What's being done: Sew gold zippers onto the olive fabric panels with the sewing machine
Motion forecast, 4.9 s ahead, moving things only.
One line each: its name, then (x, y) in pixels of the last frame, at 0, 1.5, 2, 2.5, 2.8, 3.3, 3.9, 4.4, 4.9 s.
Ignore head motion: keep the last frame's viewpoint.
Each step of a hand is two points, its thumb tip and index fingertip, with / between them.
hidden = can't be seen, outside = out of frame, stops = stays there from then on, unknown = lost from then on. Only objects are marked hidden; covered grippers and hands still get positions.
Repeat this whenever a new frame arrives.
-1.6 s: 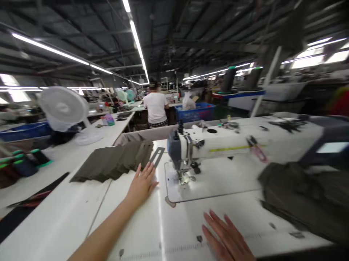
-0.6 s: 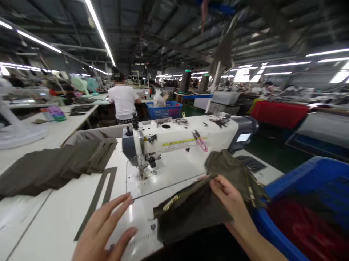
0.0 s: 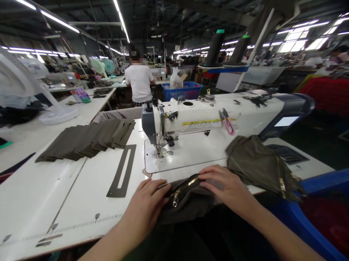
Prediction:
olive fabric panel with gold zipper: (188, 202) (173, 193) (174, 183) (194, 178) (212, 190) (196, 191) (197, 181) (194, 181) (192, 181)
left hand: (166, 198)/(174, 187) (166, 164)/(167, 176) (157, 152)/(157, 166) (170, 158)/(175, 167) (190, 174)/(193, 175) (172, 204)/(168, 196) (178, 203)/(172, 162) (178, 200)/(172, 160) (168, 216)/(172, 189)
right hand: (201, 180)/(197, 177) (189, 169)/(192, 172) (208, 162)/(211, 173) (228, 157)/(226, 156) (207, 152)/(204, 153) (167, 161)/(171, 159) (197, 147)/(200, 151) (174, 177)/(170, 162) (177, 175)/(172, 161)

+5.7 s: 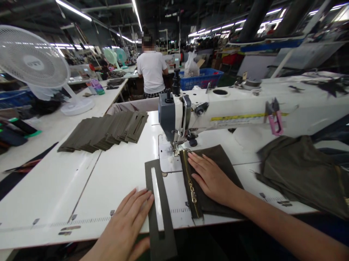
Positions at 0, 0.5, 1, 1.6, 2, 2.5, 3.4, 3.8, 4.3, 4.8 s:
olive fabric panel with gold zipper: (210, 181) (210, 190) (213, 188) (215, 186) (214, 187) (211, 185) (203, 166) stops
olive slotted fabric strip: (159, 203) (171, 200) (185, 194) (178, 191) (177, 193) (183, 192) (184, 181) (184, 182) (181, 177) (180, 171)
left hand: (147, 228)/(157, 198) (157, 176)/(166, 169) (178, 175)/(183, 172) (177, 173)/(184, 168) (178, 172)/(183, 169) (177, 172)/(181, 167) (175, 158)/(179, 156) (175, 158)/(179, 156) (174, 159)/(180, 156) (172, 167)/(180, 162)
right hand: (194, 173)/(187, 160) (192, 184)/(184, 167) (194, 182)/(183, 167) (186, 172)/(180, 158) (188, 174)/(183, 160) (193, 180)/(179, 164) (191, 167)/(178, 152) (190, 168)/(178, 154) (187, 166)/(176, 153) (188, 197)/(184, 190)

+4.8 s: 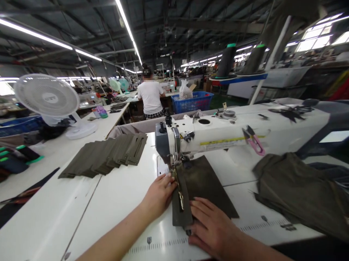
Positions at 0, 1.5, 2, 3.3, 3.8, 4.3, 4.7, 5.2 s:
olive fabric panel with gold zipper: (203, 188) (200, 175) (197, 172) (197, 174) (200, 173) (199, 171) (199, 173) (197, 174)
olive slotted fabric strip: (181, 194) (179, 178) (178, 173) (179, 173) (180, 171) (179, 172) (180, 171) (179, 174)
left hand: (172, 191)/(179, 184) (176, 179)/(178, 178) (170, 181)/(176, 176) (177, 190)/(179, 194) (178, 192)/(181, 192) stops
right hand: (189, 224)/(185, 216) (185, 199)/(179, 198) (183, 186)/(179, 184) (183, 166)/(181, 169) stops

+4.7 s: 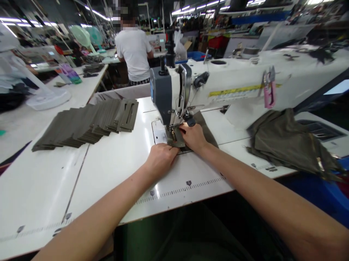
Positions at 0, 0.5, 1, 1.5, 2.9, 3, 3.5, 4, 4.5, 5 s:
olive fabric panel with gold zipper: (196, 134) (195, 134) (196, 132) (195, 131) (193, 130) (193, 128) (194, 126) (193, 126) (194, 126) (187, 126)
left hand: (175, 152)/(176, 153) (177, 153)/(177, 154) (173, 157)/(176, 151) (173, 151)/(176, 150) (172, 148)/(174, 147) (171, 146)/(174, 145) (169, 137)/(170, 139) (168, 138)/(170, 138) (167, 138)/(169, 138) (170, 139)/(167, 138)

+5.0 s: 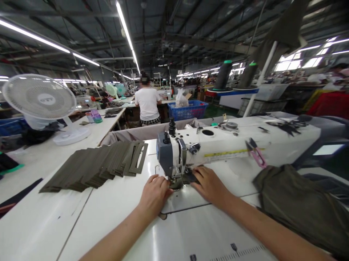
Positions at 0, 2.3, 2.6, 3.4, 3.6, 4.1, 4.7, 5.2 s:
olive fabric panel with gold zipper: (192, 175) (209, 197) (206, 200) (202, 203) (203, 202) (204, 201) (202, 200) (202, 198)
olive slotted fabric strip: (180, 180) (198, 180) (198, 183) (198, 181) (199, 181) (200, 180) (199, 177) (199, 177)
left hand: (175, 190)/(172, 188) (246, 238)/(249, 211) (177, 198)/(180, 194) (173, 189)/(175, 189) (173, 192)/(175, 191) (176, 191)/(175, 191) (175, 187)/(173, 190) (175, 185)/(173, 189)

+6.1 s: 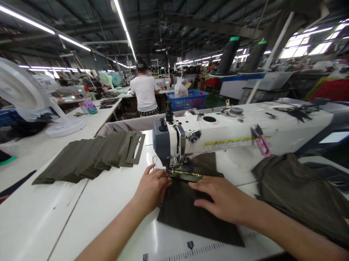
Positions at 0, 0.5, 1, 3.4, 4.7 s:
olive fabric panel with gold zipper: (195, 196) (183, 213) (184, 214) (206, 204) (206, 205)
olive slotted fabric strip: (194, 178) (188, 210) (196, 190) (186, 213) (185, 213)
left hand: (169, 181)/(171, 182) (163, 187)/(169, 185) (176, 193)/(184, 186) (172, 196)/(178, 189) (174, 200)/(180, 190)
right hand: (196, 200)/(187, 186) outside/(196, 215) (216, 193)/(210, 197) (194, 175)/(190, 168) (198, 161)/(202, 164)

